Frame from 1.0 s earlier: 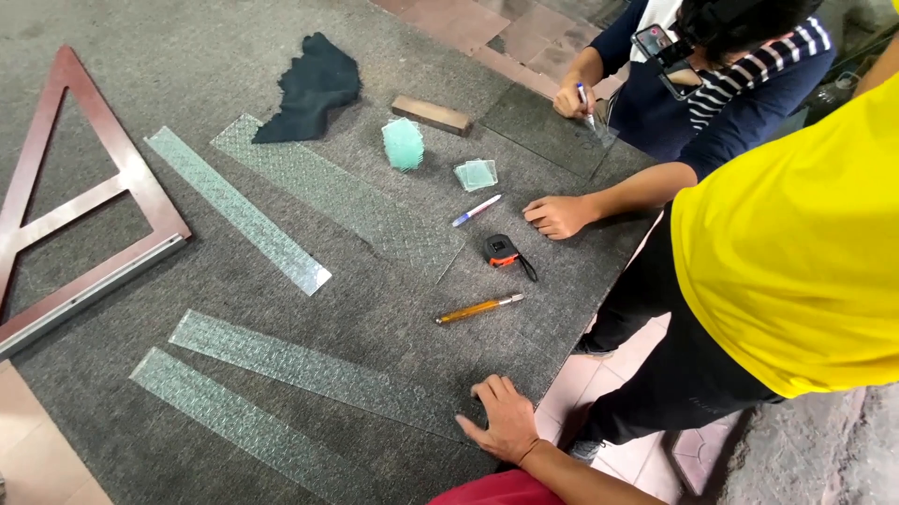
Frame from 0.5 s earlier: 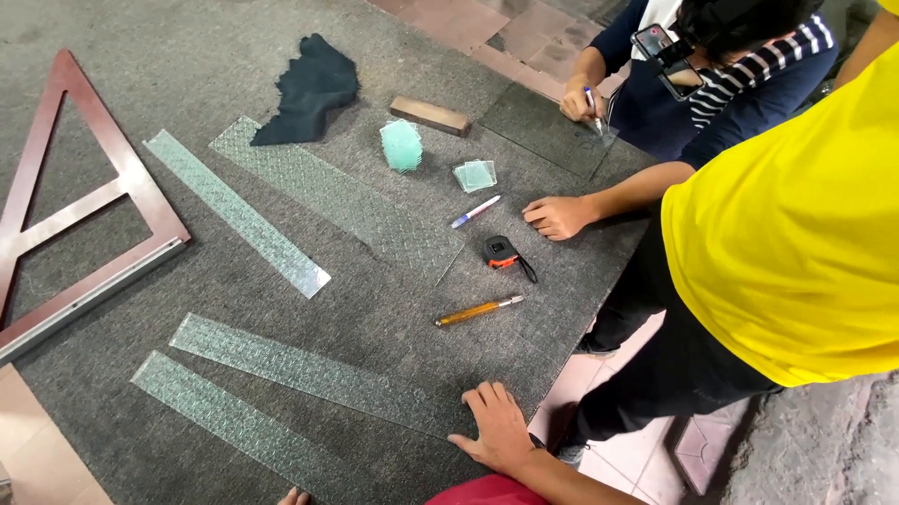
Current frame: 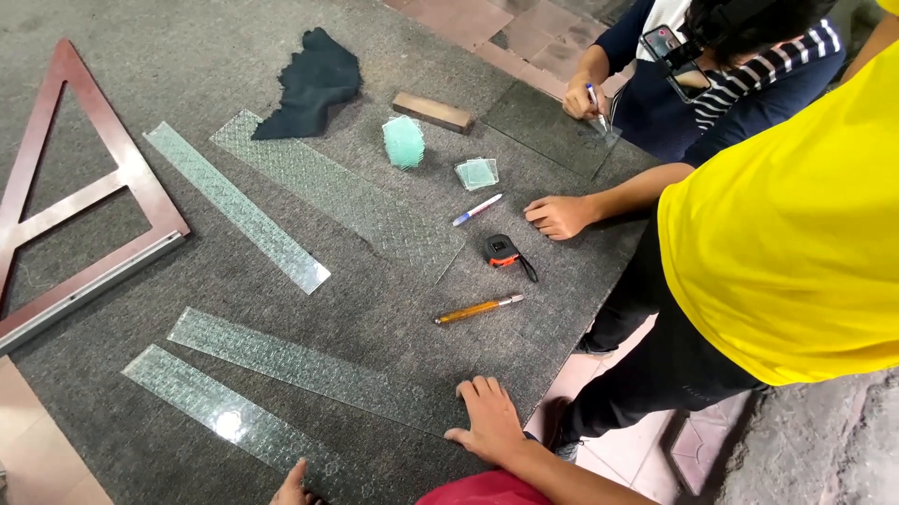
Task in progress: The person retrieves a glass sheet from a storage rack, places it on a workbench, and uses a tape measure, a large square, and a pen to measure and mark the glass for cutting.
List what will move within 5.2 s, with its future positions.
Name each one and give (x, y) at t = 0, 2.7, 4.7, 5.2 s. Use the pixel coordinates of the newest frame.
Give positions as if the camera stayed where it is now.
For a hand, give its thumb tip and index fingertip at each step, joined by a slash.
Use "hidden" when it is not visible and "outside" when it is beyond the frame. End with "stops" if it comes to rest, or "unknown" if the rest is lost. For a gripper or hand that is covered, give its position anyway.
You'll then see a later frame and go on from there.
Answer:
narrow patterned glass strip: (246, 425) (268, 400) stops
white and blue pen: (478, 209) (478, 209) (496, 239) (481, 308)
black and orange tape measure: (500, 251) (500, 251) (492, 253) (474, 328)
left hand: (306, 457)/(306, 480) outside unknown
right hand: (445, 436)/(460, 399) (473, 329)/(471, 305) (484, 266)/(488, 233) (458, 347)/(459, 310)

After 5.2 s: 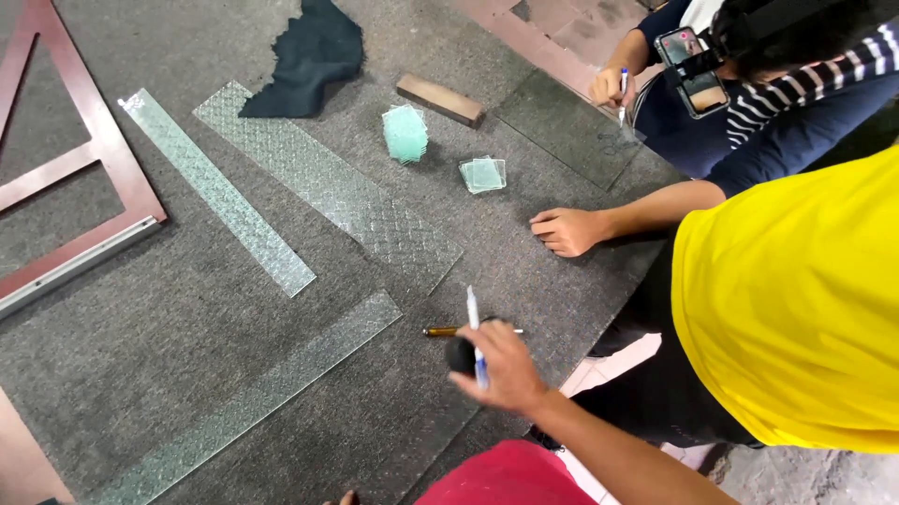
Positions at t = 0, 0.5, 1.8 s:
white and blue pen: (476, 337) (453, 439) outside
black and orange tape measure: (468, 353) (446, 458) outside
right hand: (448, 375)/(453, 334) (437, 487)/(434, 437) outside

